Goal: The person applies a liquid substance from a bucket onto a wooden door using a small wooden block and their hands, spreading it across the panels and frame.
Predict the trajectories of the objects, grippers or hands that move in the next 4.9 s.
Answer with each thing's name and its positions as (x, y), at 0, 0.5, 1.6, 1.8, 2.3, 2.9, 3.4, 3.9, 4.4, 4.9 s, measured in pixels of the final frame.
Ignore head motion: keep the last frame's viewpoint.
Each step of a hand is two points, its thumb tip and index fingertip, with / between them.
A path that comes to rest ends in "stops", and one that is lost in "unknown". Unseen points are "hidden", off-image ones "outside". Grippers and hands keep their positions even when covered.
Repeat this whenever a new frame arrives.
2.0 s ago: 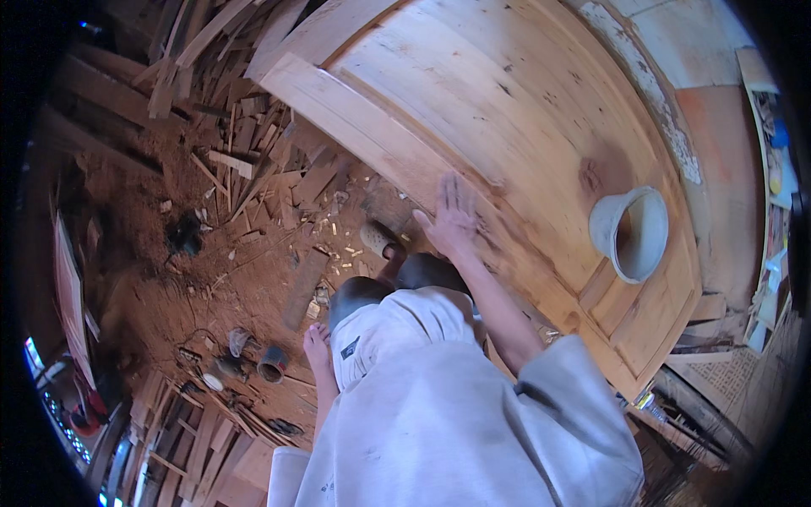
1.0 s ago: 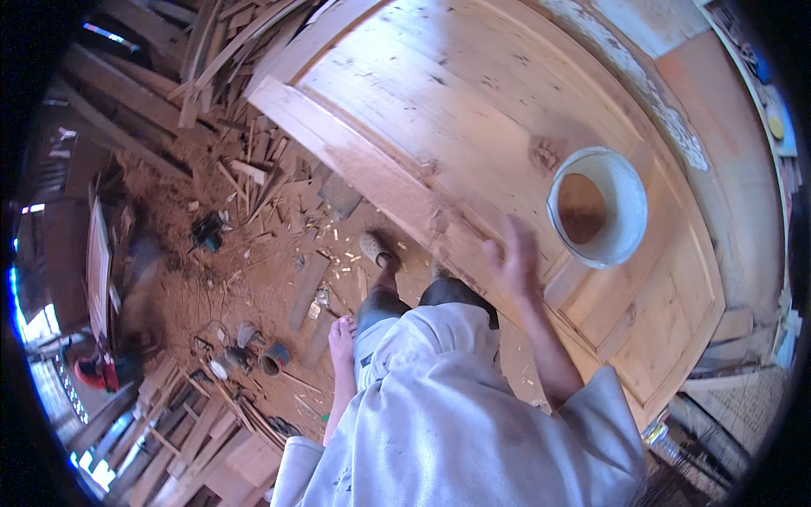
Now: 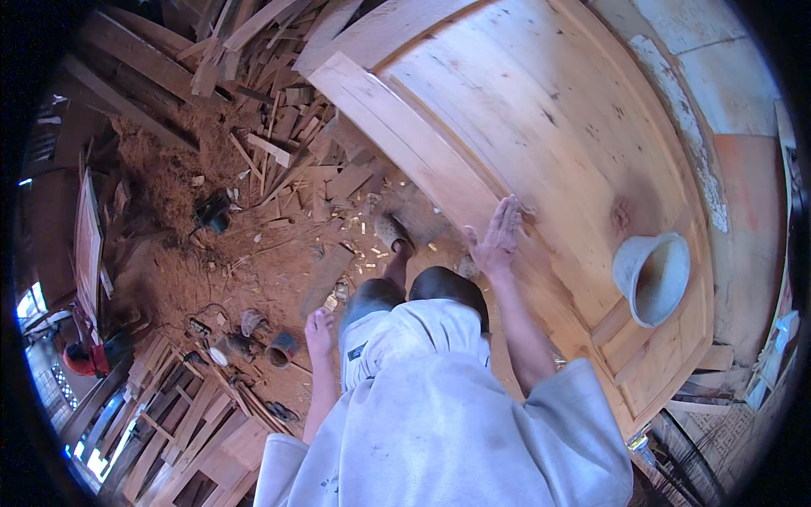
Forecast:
left hand: (318, 312)/(325, 310) (284, 290)/(291, 289) (265, 281)/(275, 280) (265, 280)/(275, 278) (265, 276)/(275, 274) (278, 300)/(288, 296) (285, 310)/(294, 307) (279, 301)/(289, 299) (283, 294)/(292, 292) (284, 281)/(293, 279)
right hand: (465, 223)/(507, 197) (409, 172)/(452, 140) (326, 89)/(348, 53) (368, 127)/(394, 90) unknown

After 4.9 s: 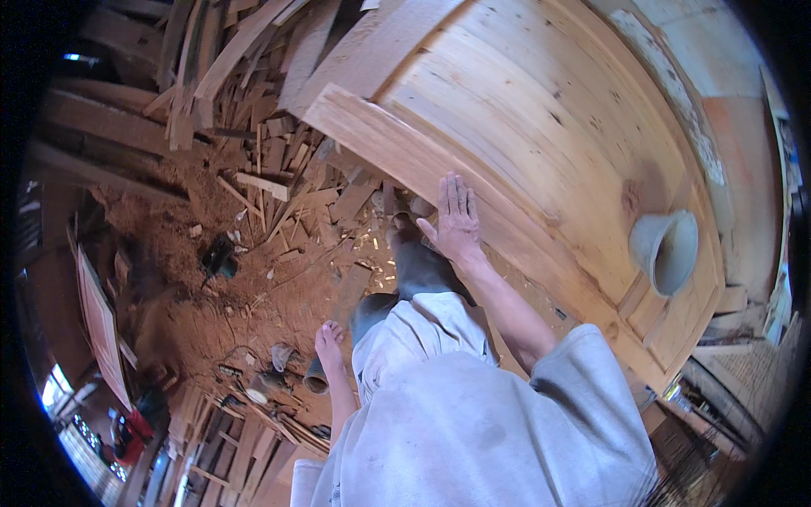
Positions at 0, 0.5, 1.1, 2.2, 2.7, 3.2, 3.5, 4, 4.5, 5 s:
left hand: (325, 327)/(331, 322) (331, 319)/(338, 316) (364, 327)/(367, 323) (357, 304)/(360, 303) (331, 241)/(336, 244) (330, 236)/(335, 239) (321, 240)/(327, 243) (321, 235)/(326, 238) (326, 238)/(331, 241) (329, 235)/(334, 239)

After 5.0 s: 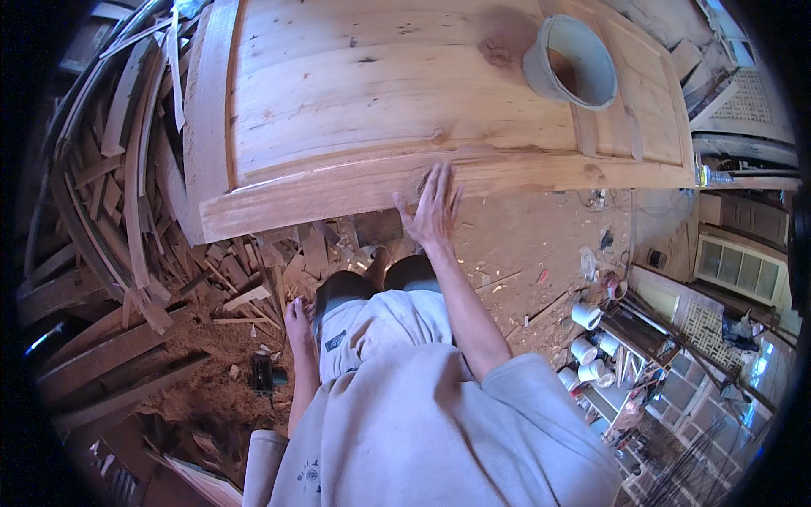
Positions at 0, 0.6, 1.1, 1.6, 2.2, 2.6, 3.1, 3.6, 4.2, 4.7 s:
left hand: (297, 299)/(306, 297) (306, 300)/(313, 299) (353, 284)/(357, 283) (401, 268)/(402, 268) (417, 256)/(417, 256) (418, 261)/(418, 262) (418, 270)/(418, 269) (415, 268)/(414, 267) (426, 269)/(427, 271) (423, 267)/(424, 269)
right hand: (398, 195)/(445, 167) (436, 197)/(467, 156) unknown

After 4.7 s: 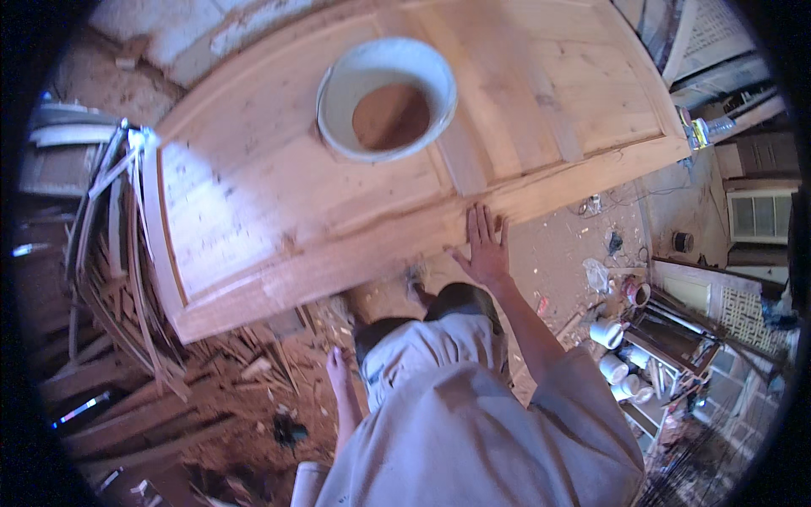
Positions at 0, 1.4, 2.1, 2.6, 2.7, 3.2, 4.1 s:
pale grey plastic bucket: (387, 100) (401, 156) (450, 166) (460, 164) (451, 160) (433, 146) (374, 132)
left hand: (336, 348)/(343, 348) (321, 257)/(297, 244) (396, 190)/(392, 192) (411, 206)/(409, 211) (405, 204)/(403, 209) (403, 196)/(390, 194) (342, 211)/(344, 207)
right hand: (451, 246)/(479, 209) (380, 195)/(389, 164) (454, 194)/(466, 168) (438, 196)/(452, 167) (430, 192)/(440, 169) (454, 132)/(450, 137) (421, 100)/(419, 113)

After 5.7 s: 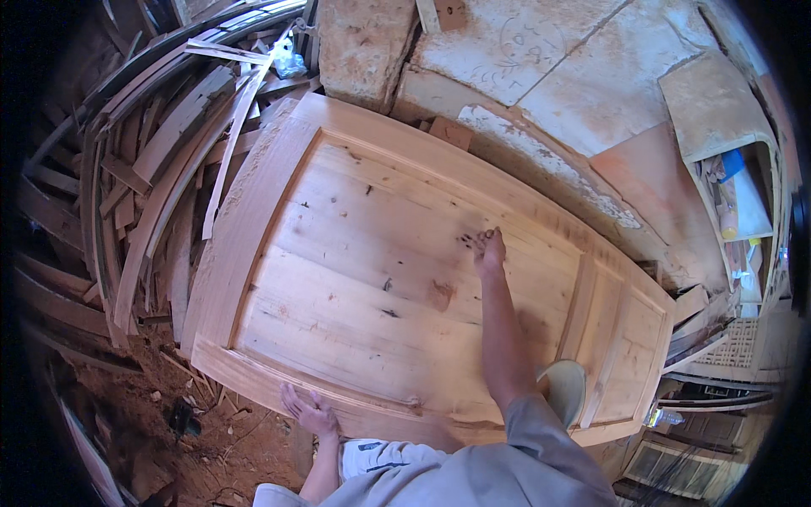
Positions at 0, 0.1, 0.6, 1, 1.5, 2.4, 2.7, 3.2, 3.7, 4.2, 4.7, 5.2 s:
right hand: (498, 229)/(491, 237) (500, 226)/(489, 230) (501, 321)/(500, 321) (540, 397)/(541, 397) (506, 406)/(516, 396) (595, 336)/(587, 349) (533, 283)/(524, 293) (521, 264)/(514, 273) (522, 273)/(518, 280) (533, 253)/(529, 258) (491, 196)/(487, 203) (491, 187)/(486, 195)

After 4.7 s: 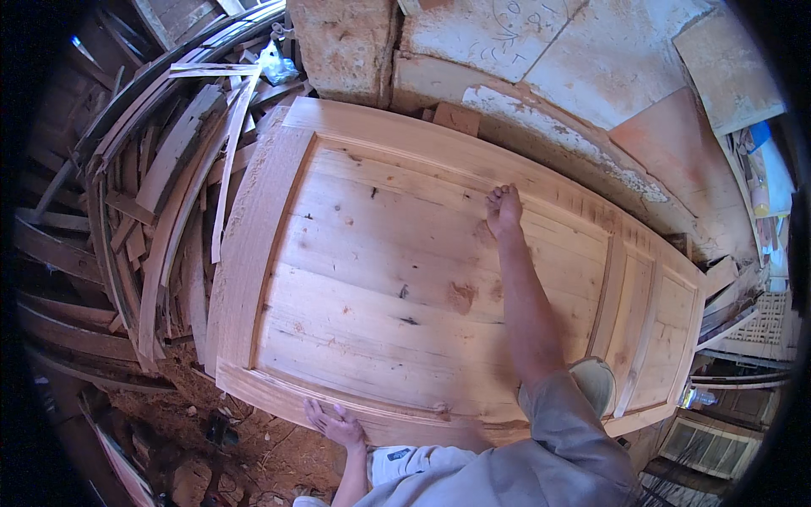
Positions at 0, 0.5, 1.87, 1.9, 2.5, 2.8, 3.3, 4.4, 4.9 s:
right hand: (509, 183)/(505, 192) (508, 173)/(503, 182) (378, 130)/(376, 138) (375, 130)/(372, 139) (386, 128)/(385, 138) (344, 157)/(349, 165) (407, 245)/(403, 242) (555, 374)/(558, 368) (533, 380)/(534, 373)

